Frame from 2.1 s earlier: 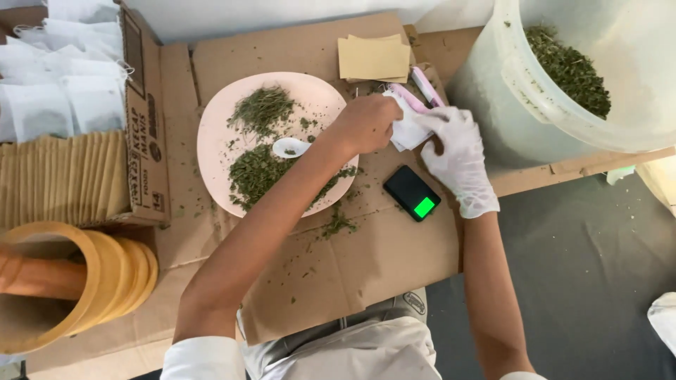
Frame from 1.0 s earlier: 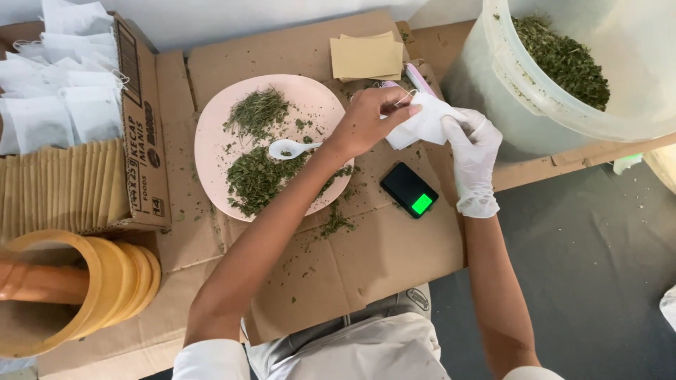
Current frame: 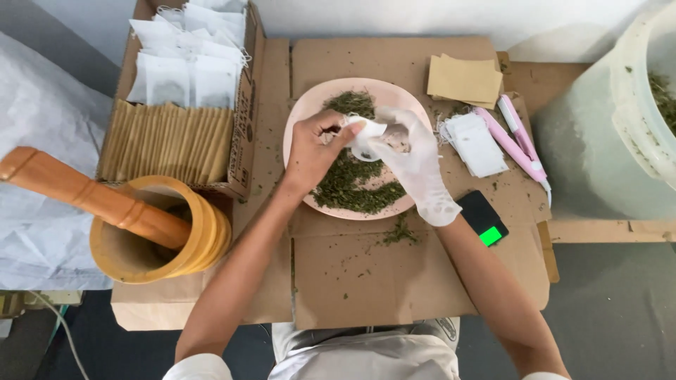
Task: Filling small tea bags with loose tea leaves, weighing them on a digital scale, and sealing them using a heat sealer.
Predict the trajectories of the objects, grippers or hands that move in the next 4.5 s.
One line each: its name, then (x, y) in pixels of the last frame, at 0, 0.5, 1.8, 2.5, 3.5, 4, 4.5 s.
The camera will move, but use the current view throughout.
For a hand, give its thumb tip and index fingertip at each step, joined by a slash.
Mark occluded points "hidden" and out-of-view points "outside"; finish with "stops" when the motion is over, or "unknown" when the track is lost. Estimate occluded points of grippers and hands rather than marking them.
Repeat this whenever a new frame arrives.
white drawstring tea bag: (364, 129) (362, 141) (371, 144) (367, 137) (366, 136) (365, 142) (367, 155)
left hand: (361, 120)/(357, 131) (371, 146)/(361, 146) (376, 132)/(386, 138) (365, 128)/(354, 163) (368, 142)/(373, 134) (375, 153)/(377, 140) (371, 142)/(376, 139)
right hand: (367, 140)/(378, 116) (368, 149)/(375, 138) (364, 164)/(368, 150) (382, 150)/(384, 142) (387, 142)/(383, 143) (387, 139)/(375, 137) (355, 162)/(353, 152)

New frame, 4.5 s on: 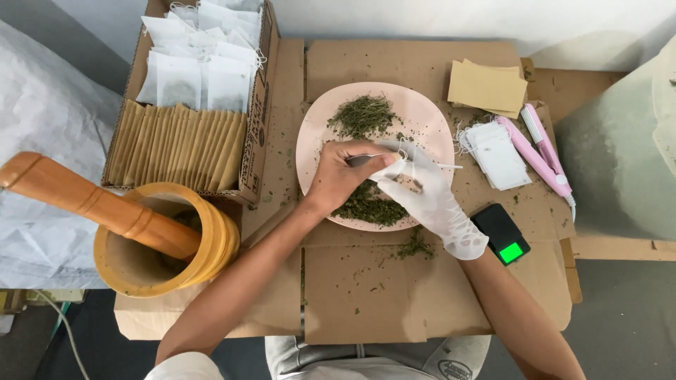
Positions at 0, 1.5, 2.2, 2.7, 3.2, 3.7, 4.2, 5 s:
white drawstring tea bag: (388, 166) (395, 151) (372, 148) (339, 136) (330, 131) (335, 134) (339, 137) (342, 138)
white plastic spoon: (439, 166) (439, 166) (439, 166) (423, 158) (368, 180) (423, 150) (428, 159) (457, 152)
left hand: (393, 153)/(398, 150) (398, 181)/(400, 129) (383, 160)/(380, 129) (353, 146)/(344, 113) (346, 140)/(332, 107) (352, 144)/(339, 111) (356, 147)/(344, 114) (361, 146)/(346, 116)
right hand: (375, 173)/(373, 162) (406, 157)/(405, 159) (419, 154)/(417, 139) (422, 158)/(426, 152) (381, 157)/(376, 161) (446, 146)/(442, 149) (438, 168)/(437, 164) (457, 159)/(466, 154)

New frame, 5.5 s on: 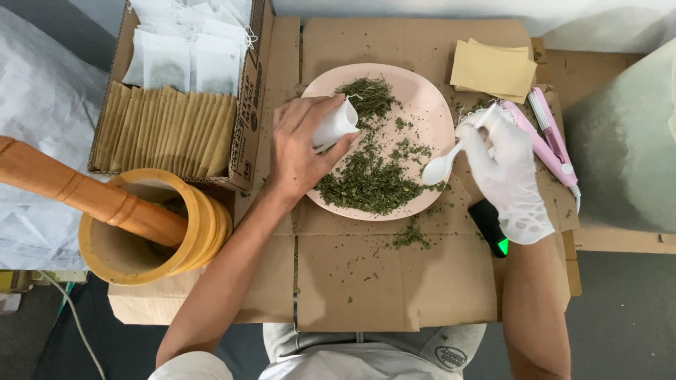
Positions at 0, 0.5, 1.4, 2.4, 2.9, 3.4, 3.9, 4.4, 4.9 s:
white drawstring tea bag: (336, 123) (343, 130) (361, 149) (338, 125) (339, 127) (347, 133) (355, 144) (337, 124) (313, 113)
white plastic spoon: (456, 150) (432, 144) (410, 133) (425, 153) (419, 149) (443, 140) (433, 112) (419, 114) (379, 126)
left hand: (351, 136)/(340, 100) (360, 143)/(349, 104) (375, 166)/(371, 124) (355, 139)/(342, 99) (356, 142)/(343, 101) (362, 149)/(351, 106) (372, 159)/(365, 115) (353, 137)/(340, 97) (338, 121)/(314, 82)
right hand: (464, 129)/(457, 132) (447, 123)/(438, 130) (423, 116)/(417, 124) (438, 140)/(430, 146) (438, 140)/(427, 145) (472, 122)/(459, 130) (458, 92)/(446, 103) (445, 108)/(433, 112) (394, 120)/(388, 121)

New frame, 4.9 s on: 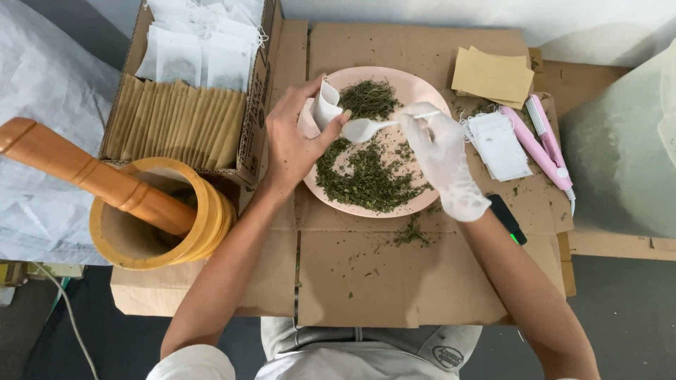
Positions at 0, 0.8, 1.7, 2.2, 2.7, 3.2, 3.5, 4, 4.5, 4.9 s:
white drawstring tea bag: (322, 109) (327, 110) (347, 125) (362, 141) (362, 143) (348, 147) (353, 145) (394, 153) (466, 161) (497, 181)
white plastic spoon: (386, 123) (410, 128) (425, 149) (456, 122) (408, 134) (409, 151) (400, 161) (394, 159) stops
left hand: (346, 117)/(324, 79) (349, 121)/(329, 82) (364, 140)/(354, 98) (374, 160)/(371, 116) (375, 157)/(372, 116) (335, 112)/(358, 105) (357, 125)/(370, 116) (401, 141)/(409, 117) (451, 171)/(451, 167) (475, 186)/(466, 193)
right hand: (400, 118)/(394, 119) (425, 129)/(413, 130) (444, 135)/(433, 139) (484, 106)/(468, 116) (428, 133)/(420, 135) (418, 159)/(428, 147) (414, 156)/(428, 140) (411, 165)/(417, 149) (470, 168)/(477, 169) (511, 178)/(520, 187)

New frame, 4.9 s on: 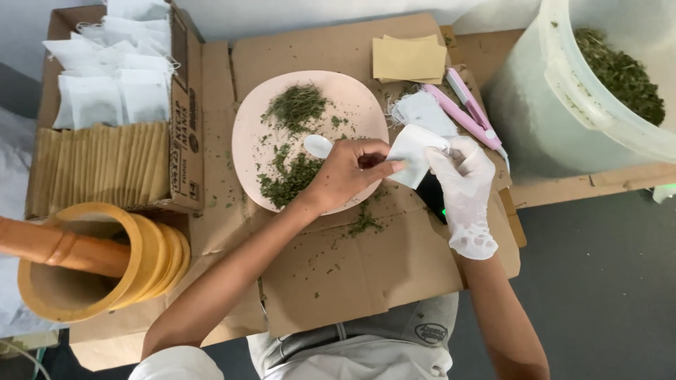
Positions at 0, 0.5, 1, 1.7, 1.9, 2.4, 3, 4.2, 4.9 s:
white drawstring tea bag: (416, 154) (452, 172) (454, 174) (454, 174) (454, 174) (454, 174) (422, 153) (279, 146) (270, 137)
white plastic spoon: (325, 150) (325, 150) (325, 150) (325, 150) (325, 150) (325, 150) (325, 150) (338, 156) (344, 161)
left hand: (397, 163)/(392, 172) (432, 164)/(425, 173) (429, 161)/(420, 167) (425, 162)/(418, 168) (425, 162)/(418, 168) (426, 163)/(417, 169) (405, 164)/(406, 115) (277, 144)/(264, 147) (283, 144)/(261, 133)
right hand: (432, 149)/(440, 156) (465, 170)/(479, 156) (495, 166)/(495, 158) (495, 167)/(492, 161) (495, 167)/(492, 162) (495, 168)/(495, 170) (440, 157)/(440, 156) (337, 145)/(338, 152) (340, 158)/(342, 145)

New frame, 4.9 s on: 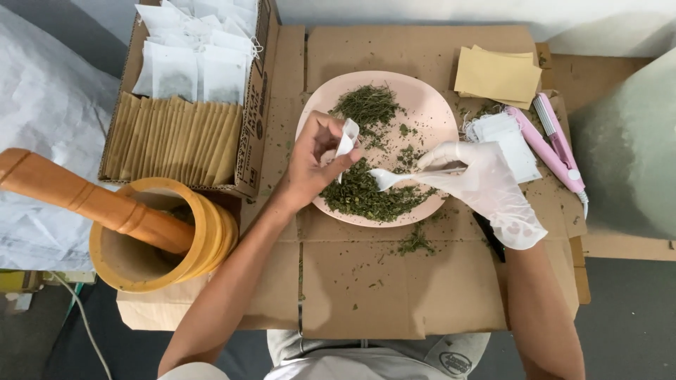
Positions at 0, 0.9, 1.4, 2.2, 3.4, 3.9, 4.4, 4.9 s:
white drawstring tea bag: (346, 142) (342, 156) (349, 160) (354, 161) (444, 150) (486, 168) (524, 211) (526, 218)
white plastic spoon: (409, 176) (411, 156) (428, 144) (405, 150) (432, 195) stops
left hand: (359, 153)/(338, 137) (366, 187)/(357, 131) (362, 180)/(361, 148) (371, 176)/(365, 141) (440, 162)/(459, 133) (466, 171)/(471, 171) (514, 199)/(499, 205) (511, 194)/(506, 194)
right hand: (415, 178)/(419, 163) (432, 141)/(430, 148) (458, 126)/(443, 136) (415, 129)/(414, 145) (435, 172)/(445, 169) (505, 176)/(512, 178) (541, 218)/(555, 215) (579, 231)/(589, 224)

